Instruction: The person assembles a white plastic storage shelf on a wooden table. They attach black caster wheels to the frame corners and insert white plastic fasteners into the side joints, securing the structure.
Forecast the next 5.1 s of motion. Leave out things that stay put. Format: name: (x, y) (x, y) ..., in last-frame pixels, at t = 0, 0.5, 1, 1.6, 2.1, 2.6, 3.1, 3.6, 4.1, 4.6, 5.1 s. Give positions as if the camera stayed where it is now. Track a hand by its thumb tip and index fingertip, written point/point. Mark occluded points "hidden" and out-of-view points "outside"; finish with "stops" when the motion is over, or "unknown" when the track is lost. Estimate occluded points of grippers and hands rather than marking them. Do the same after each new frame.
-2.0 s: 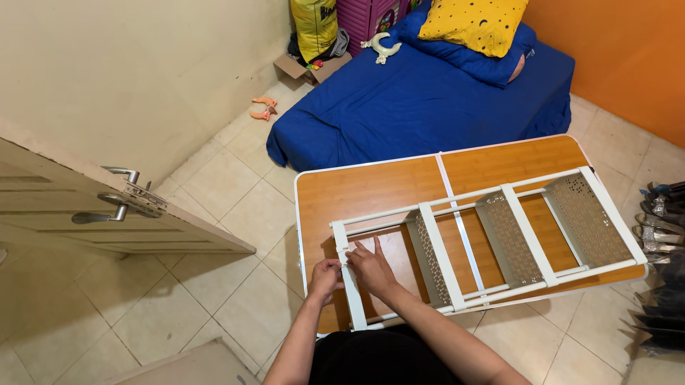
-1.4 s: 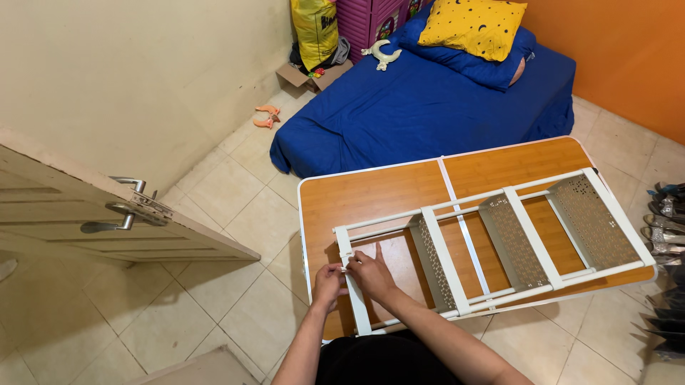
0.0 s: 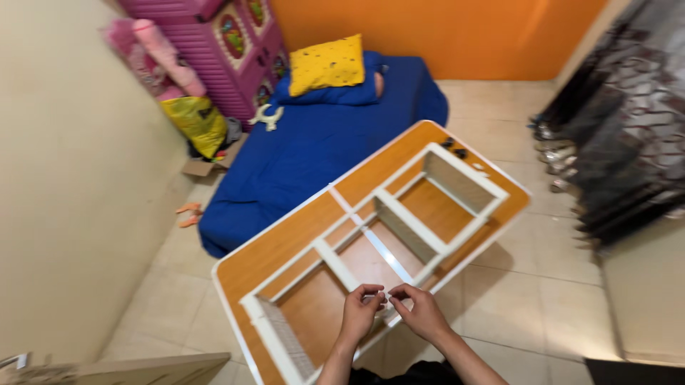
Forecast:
small white plastic fastener: (386, 296) (510, 277) (560, 249) (513, 187) (484, 193) (487, 195) (490, 196) (483, 188) stops
left hand: (381, 293)/(382, 288) (500, 275)/(499, 271) (549, 249)/(549, 246) (500, 187)/(501, 185) (477, 193)/(466, 195) (489, 198)/(477, 201) (489, 197)/(483, 197) (486, 189)/(471, 183) (491, 185)/(483, 178) (468, 235)/(459, 225) (444, 331)/(430, 321)
right hand: (392, 300)/(392, 294) (519, 281)/(518, 275) (570, 253)/(566, 249) (522, 184)/(522, 181) (488, 192)/(487, 190) (492, 197)/(486, 198) (492, 194)/(483, 195) (491, 189)/(473, 185) (487, 176)/(476, 177) (478, 209)/(468, 209) (453, 299)/(440, 301)

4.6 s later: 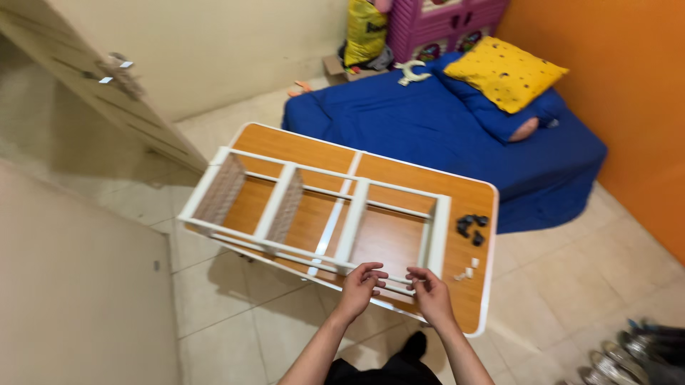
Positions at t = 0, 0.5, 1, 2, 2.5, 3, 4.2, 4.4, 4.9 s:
left hand: (374, 277)/(381, 266) (274, 290)/(279, 278) (223, 247)/(224, 236) (235, 170)/(243, 168) (241, 176)/(246, 178) (239, 175)/(244, 178) stops
right hand: (414, 279)/(408, 270) (310, 291)/(304, 282) (249, 239)/(250, 219) (220, 167)/(229, 157) stops

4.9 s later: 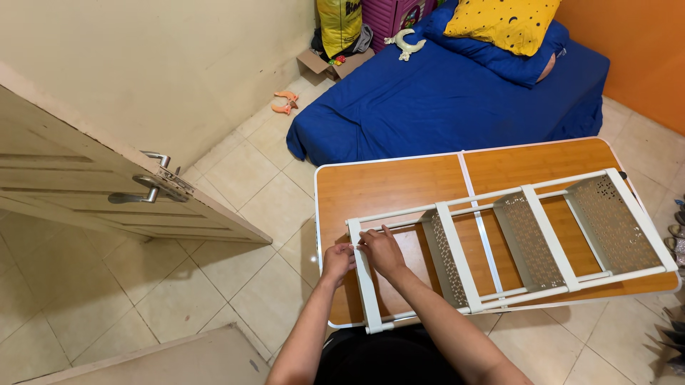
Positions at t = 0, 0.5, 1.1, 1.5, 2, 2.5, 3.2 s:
small white plastic fastener: (356, 247) (356, 247) (355, 246) (353, 246) (352, 247) (350, 247) (430, 268)
left hand: (351, 246)/(356, 246) (352, 247)/(356, 246) (352, 248)/(356, 246) (351, 248)/(354, 245) (351, 249)/(354, 245) (347, 249)/(351, 245) (424, 266)/(428, 261)
right hand: (361, 247)/(361, 234) (366, 246)/(362, 237) (365, 247)/(362, 238) (363, 246)/(361, 238) (365, 246)/(361, 245) (361, 246)/(358, 242) (438, 274)/(439, 269)

